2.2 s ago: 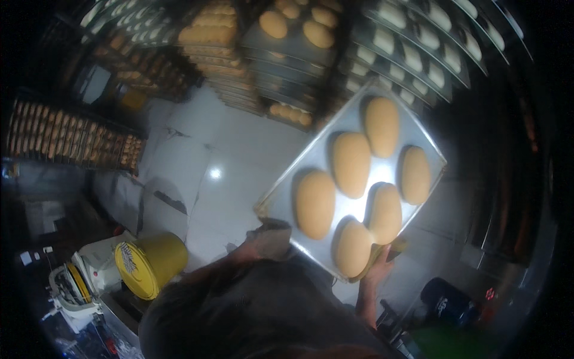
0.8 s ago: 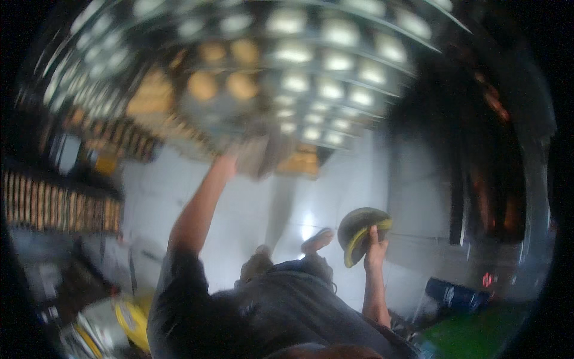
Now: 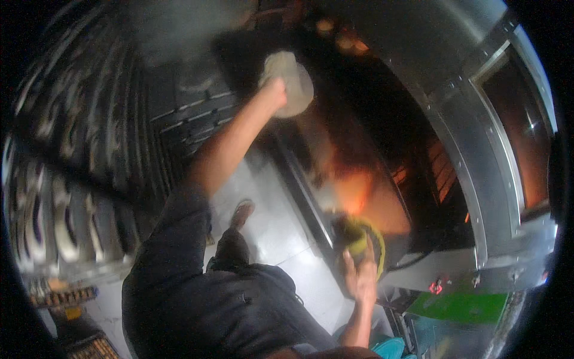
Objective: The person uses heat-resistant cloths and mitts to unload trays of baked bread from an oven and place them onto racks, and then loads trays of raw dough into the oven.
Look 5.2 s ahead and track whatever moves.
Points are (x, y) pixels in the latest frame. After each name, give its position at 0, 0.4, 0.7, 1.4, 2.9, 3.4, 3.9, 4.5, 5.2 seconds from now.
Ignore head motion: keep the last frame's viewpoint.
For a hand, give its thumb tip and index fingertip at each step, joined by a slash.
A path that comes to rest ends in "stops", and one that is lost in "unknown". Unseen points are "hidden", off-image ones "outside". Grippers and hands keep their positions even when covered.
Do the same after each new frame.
metal tray of six baked loaves: (341, 38) (339, 48) (338, 57) (334, 82) outside (93, 351) (82, 327) (59, 281) (61, 279)
grey-brown cloth: (289, 83) (315, 37) (308, 51) (276, 114) outside outside (131, 358) (88, 292) (170, 351)
round yellow-rimmed pot holder: (359, 244) (359, 238) (360, 233) (523, 282) outside (123, 328) (119, 300) (230, 354) (357, 249)
left hand: (281, 61)/(288, 59) (323, 38)/(321, 40) (325, 56)/(320, 53) (305, 126)/(292, 94) outside outside/(120, 354) outside/(129, 351) (78, 273)/(80, 269) (162, 347)/(163, 348)
right hand: (346, 253)/(366, 235) (349, 243)/(372, 240) (352, 233)/(375, 229) unknown

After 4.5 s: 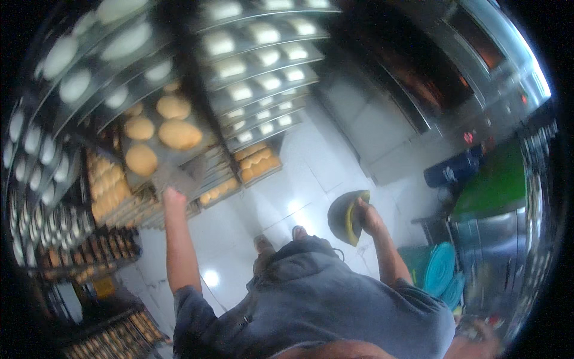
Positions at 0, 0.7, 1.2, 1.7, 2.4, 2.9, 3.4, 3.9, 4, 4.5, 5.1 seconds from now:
grey-brown cloth: (178, 180) (260, 264) (271, 275) (253, 270) (275, 224) (306, 176) (306, 184) (296, 187) (295, 188) (283, 196) (278, 194)
round yellow-rimmed pot holder: (348, 216) (422, 100) (426, 113) (429, 121) (429, 121) (421, 118) (422, 119) (427, 119) (425, 119) (425, 118) (430, 117)
left hand: (174, 150)/(175, 150) (251, 260)/(253, 260) (277, 261)/(276, 266) (251, 257)/(250, 261) (280, 219)/(275, 222) (318, 173)/(314, 174) (319, 176)/(316, 176) (296, 188)/(296, 187) (295, 189)/(295, 188) (295, 196)/(294, 197) (286, 193)/(285, 193)
right hand: (360, 198)/(351, 203) (406, 97)/(416, 86) (408, 109)/(418, 100) (412, 118)/(420, 106) (409, 117)/(421, 106) (398, 119)/(410, 100) (401, 118)/(412, 102) (408, 121)/(419, 106) (407, 121)/(419, 105) (409, 121)/(419, 105) (437, 105)/(446, 96)

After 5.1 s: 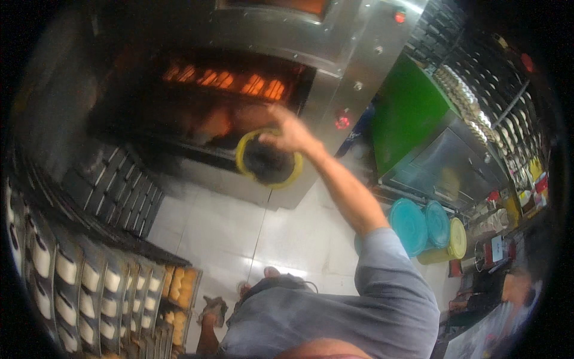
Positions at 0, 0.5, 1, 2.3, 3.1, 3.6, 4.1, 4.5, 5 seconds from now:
grey-brown cloth: (213, 311) (219, 299) (216, 312) outside outside outside outside outside outside
left hand: (218, 306)/(217, 303) (222, 297)/(221, 295) (227, 308)/(224, 304) outside outside outside outside outside outside
right hand: (267, 134)/(272, 106) (377, 37)/(387, 31) (310, 98)/(310, 82) (342, 324)/(338, 316) outside outside outside unknown

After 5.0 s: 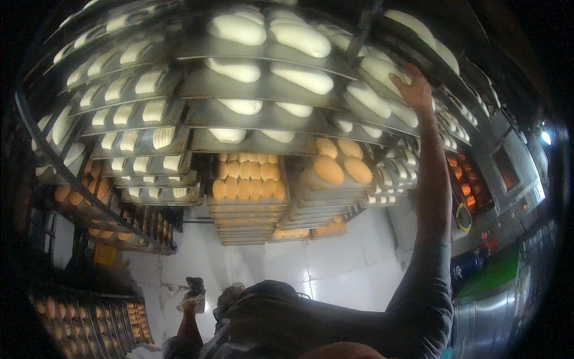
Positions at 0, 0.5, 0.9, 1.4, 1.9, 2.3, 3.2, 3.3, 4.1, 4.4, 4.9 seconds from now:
metal tray of six raw dough loaves: (267, 36) (267, 36) (267, 36) (269, 49) (279, 127) (342, 250) (461, 237) (465, 230) (475, 192) stops
grey-brown cloth: (193, 295) (205, 313) (203, 283) (170, 238) (159, 236) (207, 352) (407, 252) (418, 240) (455, 189) (458, 184) (461, 189)
left hand: (198, 292)/(199, 289) (212, 311)/(208, 310) (207, 288)/(203, 286) (193, 232)/(192, 227) (179, 228)/(174, 216) (241, 334)/(231, 321) (418, 265)/(416, 256) (430, 252)/(426, 243) (459, 181)/(460, 185) (464, 179)/(463, 182) (468, 182)/(466, 188)
right hand: (394, 76)/(410, 67) (363, 74)/(372, 57) (299, 97)/(296, 91) (317, 72)/(309, 60) (344, 235)/(341, 208) (387, 340)/(391, 324) (456, 286)/(455, 284) (460, 274)/(458, 270) (470, 205)/(468, 204) (471, 202)/(468, 202) (475, 198)/(472, 198)

